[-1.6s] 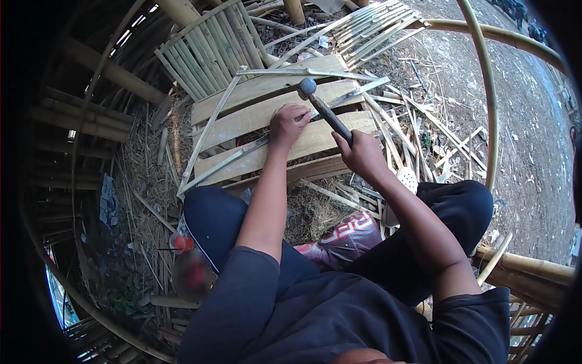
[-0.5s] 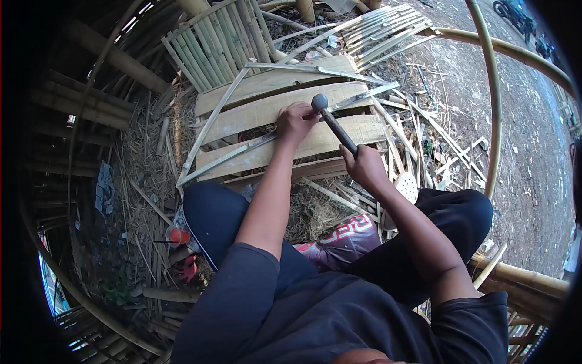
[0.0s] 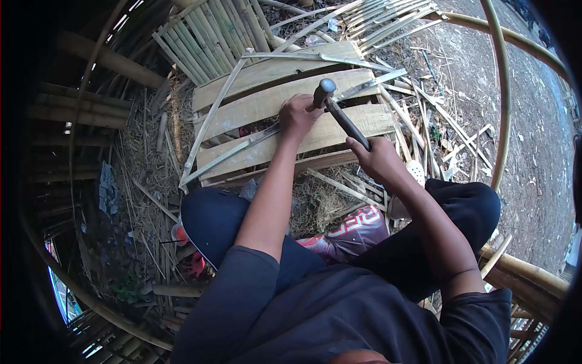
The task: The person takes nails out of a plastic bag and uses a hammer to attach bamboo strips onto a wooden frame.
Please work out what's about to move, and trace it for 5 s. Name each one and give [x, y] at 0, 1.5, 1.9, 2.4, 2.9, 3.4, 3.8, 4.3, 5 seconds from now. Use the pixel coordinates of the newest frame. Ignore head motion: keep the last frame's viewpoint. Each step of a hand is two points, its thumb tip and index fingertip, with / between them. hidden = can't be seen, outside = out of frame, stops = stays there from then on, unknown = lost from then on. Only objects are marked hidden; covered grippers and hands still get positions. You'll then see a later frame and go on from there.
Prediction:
hammer with dark handle: [339, 113] [357, 87] [345, 98] [343, 103] [336, 116] [327, 122] [330, 120] [351, 116] [351, 110]
left hand: [321, 108]/[317, 104] [289, 98]/[284, 79] stops
right hand: [349, 140]/[367, 160] [361, 111]/[378, 134] [356, 124]/[369, 139] [357, 132]/[372, 143] [356, 142]/[372, 148] [349, 147]/[366, 151] [353, 147]/[369, 152] [358, 144]/[370, 161] [358, 137]/[370, 152]

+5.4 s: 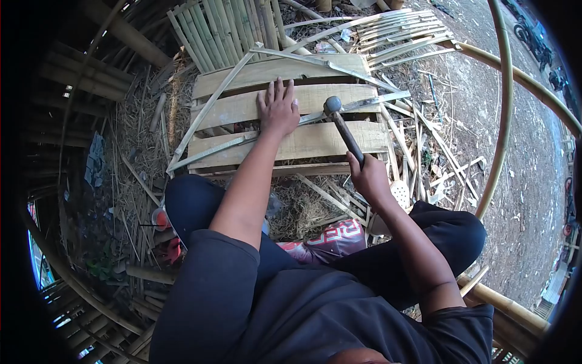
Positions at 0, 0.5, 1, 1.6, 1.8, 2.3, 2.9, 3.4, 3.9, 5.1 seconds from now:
hammer with dark handle: [343, 128] [340, 122] [334, 127] [324, 136] [317, 146] [373, 102] [347, 127] [324, 130] [342, 119] [325, 135]
right hand: [350, 153]/[361, 167] [347, 152]/[359, 164] [346, 158]/[361, 166] [342, 164]/[358, 168] [340, 170]/[357, 172] [379, 136]/[388, 156] [356, 154]/[369, 163] [345, 158]/[360, 159] [353, 150]/[367, 156] [344, 162]/[358, 165]

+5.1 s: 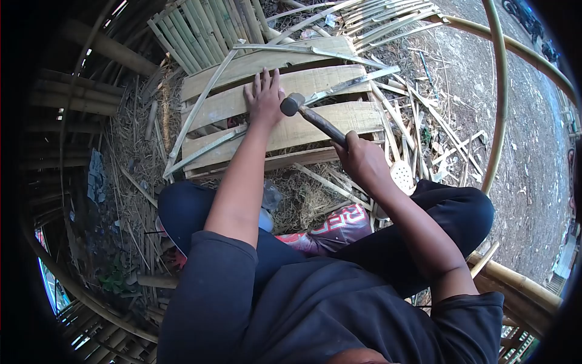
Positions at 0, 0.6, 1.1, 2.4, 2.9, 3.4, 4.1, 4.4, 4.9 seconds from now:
hammer with dark handle: [315, 119] [334, 112] [340, 104] [333, 109] [343, 99] [351, 95] [362, 97] [337, 107] [368, 84]
left hand: [280, 91]/[275, 70] [280, 91]/[275, 69] [300, 105]/[297, 84] [280, 86]/[270, 67] unknown
right hand: [337, 145]/[352, 147] [342, 135]/[353, 149] [345, 129]/[354, 146] [341, 135]/[351, 150] [342, 132]/[353, 144] [351, 129]/[357, 147] [358, 112]/[357, 135] [338, 122]/[341, 146] [363, 98]/[366, 124]

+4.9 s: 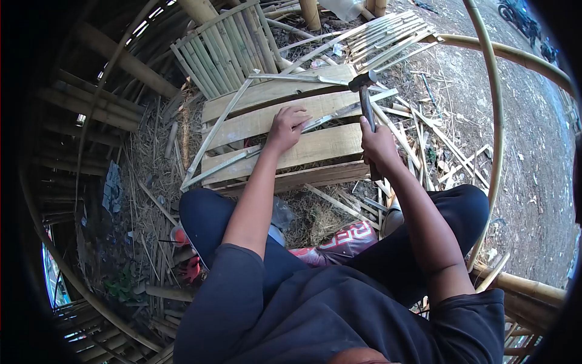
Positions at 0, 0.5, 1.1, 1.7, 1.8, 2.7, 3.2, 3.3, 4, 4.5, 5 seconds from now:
hammer with dark handle: [366, 105] [345, 117] [342, 117] [338, 117] [335, 119] [332, 123] [340, 117] [343, 112] [347, 110] [347, 115] [329, 131]
left hand: [307, 123]/[312, 114] [322, 124]/[322, 118] [316, 119]/[314, 117] [317, 124]/[314, 121] [318, 124]/[315, 120] [317, 123]/[315, 121] [304, 118]/[306, 117] [280, 112]/[286, 111] [303, 133]/[301, 124] [297, 119]/[296, 112] [289, 114]/[276, 98]
right hand: [361, 117]/[365, 141] [347, 136]/[358, 149] [344, 137]/[356, 145] [346, 139]/[358, 148] [344, 141]/[357, 150] [340, 148]/[353, 156] [348, 149]/[360, 159] [351, 141]/[363, 153] [352, 135]/[364, 149] [352, 139]/[364, 153] [341, 154]/[355, 161]

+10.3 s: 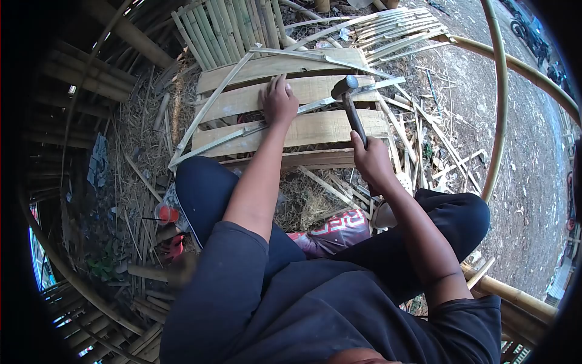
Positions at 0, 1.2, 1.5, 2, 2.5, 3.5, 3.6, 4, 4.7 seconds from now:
hammer with dark handle: [351, 111] [354, 94] [354, 93] [354, 93] [354, 94] [350, 102] [345, 105] [336, 109] [335, 101]
left hand: [290, 89]/[284, 75] [318, 96]/[317, 90] [319, 98]/[318, 94] [320, 99]/[319, 95] [321, 100]/[320, 96] [322, 103]/[320, 100] [322, 103]/[320, 101] [321, 104]/[317, 100] [323, 103]/[315, 103]
right hand: [354, 133]/[362, 152] [355, 117]/[362, 129] [355, 118]/[363, 128] [354, 119]/[362, 128] [353, 118]/[361, 129] [353, 127]/[363, 143] [351, 131]/[361, 146] [345, 135]/[358, 148] [345, 131]/[357, 144]

